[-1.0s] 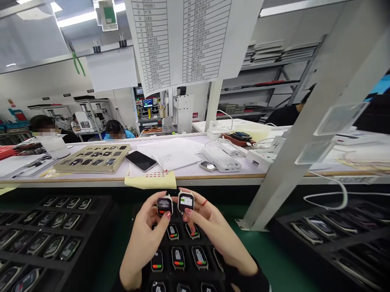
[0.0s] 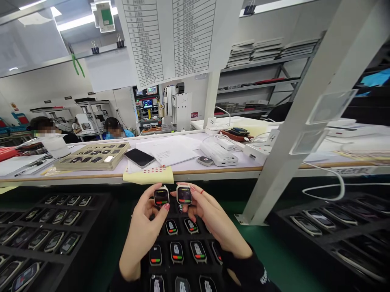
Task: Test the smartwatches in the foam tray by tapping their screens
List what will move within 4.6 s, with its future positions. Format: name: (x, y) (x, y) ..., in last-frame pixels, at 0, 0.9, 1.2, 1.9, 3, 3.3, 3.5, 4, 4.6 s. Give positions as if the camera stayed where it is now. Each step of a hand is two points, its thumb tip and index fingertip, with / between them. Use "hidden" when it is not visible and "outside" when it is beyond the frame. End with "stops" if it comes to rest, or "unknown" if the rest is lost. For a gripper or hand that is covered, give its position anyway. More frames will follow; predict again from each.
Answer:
silver smartwatch: (161, 196) (161, 196) (161, 196) (160, 197) (158, 200) (154, 200) (153, 202) (157, 204) (156, 206)
silver smartwatch: (184, 195) (182, 193) (183, 194) (194, 190) (198, 190) (199, 186) (191, 168) (186, 151) (185, 153)
left hand: (167, 204)/(159, 184) (167, 202)/(160, 184) (167, 201)/(159, 183) (162, 200)/(159, 185) (161, 199)/(159, 188) (161, 207)/(153, 187) (157, 208)/(154, 192) (161, 208)/(158, 198) (161, 212)/(159, 199)
right hand: (188, 186)/(178, 184) (184, 196)/(177, 182) (190, 187)/(178, 181) (199, 185)/(189, 178) (204, 183)/(193, 177) (205, 179)/(193, 173) (198, 163)/(187, 158) (188, 146)/(181, 145) (187, 148)/(181, 147)

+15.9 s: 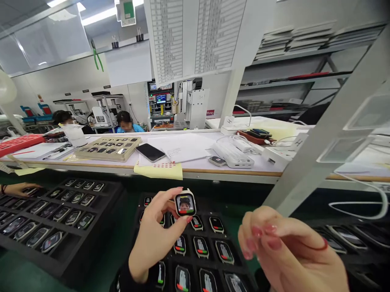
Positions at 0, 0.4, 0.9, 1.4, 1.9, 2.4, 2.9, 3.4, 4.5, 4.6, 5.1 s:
clear screen protector film: hidden (216, 213) (209, 214) (189, 210) (190, 208) (190, 208) (189, 207) hidden hidden hidden hidden
left hand: (186, 215)/(180, 189) (184, 213)/(180, 186) (183, 213)/(177, 185) (190, 221)/(189, 194) (190, 220)/(191, 195) (189, 221)/(191, 196) (188, 220)/(188, 193) (188, 219)/(187, 192) (184, 219)/(190, 196) (184, 219)/(190, 195) (186, 214)/(188, 192)
right hand: (268, 232)/(268, 236) (225, 209)/(228, 209) (218, 211)/(222, 212) (194, 208)/(195, 211) (197, 206)/(196, 210) (197, 205)/(195, 209) (194, 203)/(197, 201) (199, 200)/(186, 195) (193, 213)/(185, 197) (193, 210)/(185, 196) (186, 215)/(182, 189)

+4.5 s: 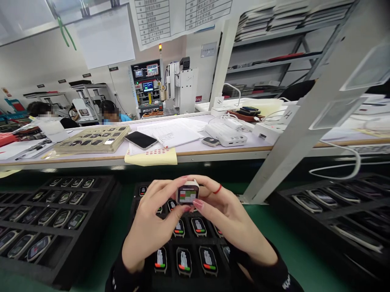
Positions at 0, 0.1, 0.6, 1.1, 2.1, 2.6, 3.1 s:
silver smartwatch: (188, 195) (188, 194) (184, 189) (207, 187) (205, 184) stops
left hand: (183, 204)/(188, 178) (183, 204)/(188, 178) (183, 198)/(184, 175) (163, 213)/(168, 200) (123, 230)/(124, 227) (125, 226)/(122, 219) (200, 267)/(199, 262)
right hand: (193, 196)/(182, 180) (192, 193)/(182, 180) (185, 200)/(178, 173) (205, 190)/(204, 179) (180, 183)/(177, 187) unknown

